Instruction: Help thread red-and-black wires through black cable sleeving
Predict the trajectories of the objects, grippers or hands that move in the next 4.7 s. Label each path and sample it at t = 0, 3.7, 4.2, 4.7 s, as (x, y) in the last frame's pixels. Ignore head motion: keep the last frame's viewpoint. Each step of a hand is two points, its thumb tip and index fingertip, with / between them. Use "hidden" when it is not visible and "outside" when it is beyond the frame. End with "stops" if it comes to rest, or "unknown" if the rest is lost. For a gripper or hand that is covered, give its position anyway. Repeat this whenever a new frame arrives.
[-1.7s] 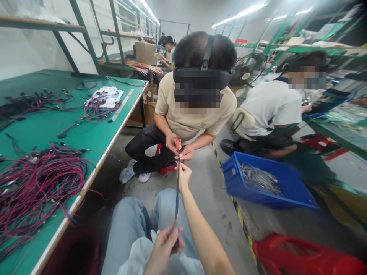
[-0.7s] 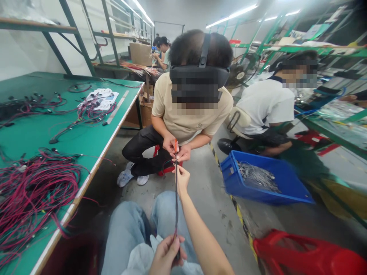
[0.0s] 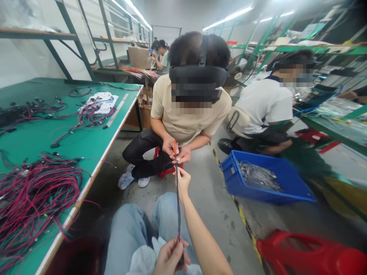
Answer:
black sleeved cable: (178, 208) hidden hidden (170, 210)

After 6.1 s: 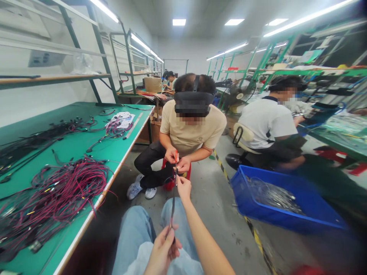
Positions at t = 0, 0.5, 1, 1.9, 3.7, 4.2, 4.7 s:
black sleeved cable: (174, 203) (175, 205) (176, 206) (176, 212) hidden (181, 214) (190, 216)
right hand: (177, 175)/(174, 181) (177, 176)/(175, 181) (177, 177)/(175, 182) (177, 182)/(175, 187) (177, 168)/(178, 166) (181, 198)/(182, 205) (178, 178)/(176, 185)

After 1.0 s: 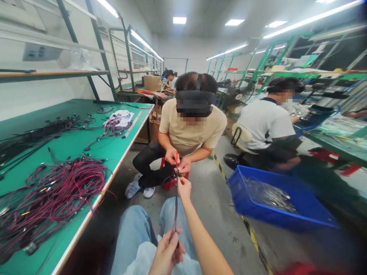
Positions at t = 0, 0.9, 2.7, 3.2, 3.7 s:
black sleeved cable: (176, 206) (176, 212) hidden (180, 214) (191, 216)
right hand: (177, 177)/(175, 182) (177, 181)/(174, 186) (176, 167)/(177, 165) (180, 198)/(181, 205) (179, 178)/(177, 185)

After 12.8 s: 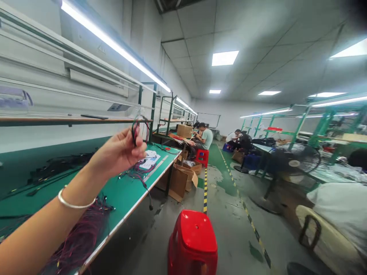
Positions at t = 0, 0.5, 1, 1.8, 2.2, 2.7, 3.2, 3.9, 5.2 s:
red-and-black wire harness: (139, 149) outside outside (137, 258) (110, 243) hidden hidden hidden hidden

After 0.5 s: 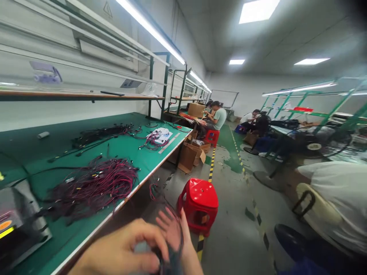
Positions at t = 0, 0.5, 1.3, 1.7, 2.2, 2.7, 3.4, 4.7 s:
red-and-black wire harness: (172, 225) (168, 227) (164, 196) (158, 173) (207, 263) outside outside (228, 255)

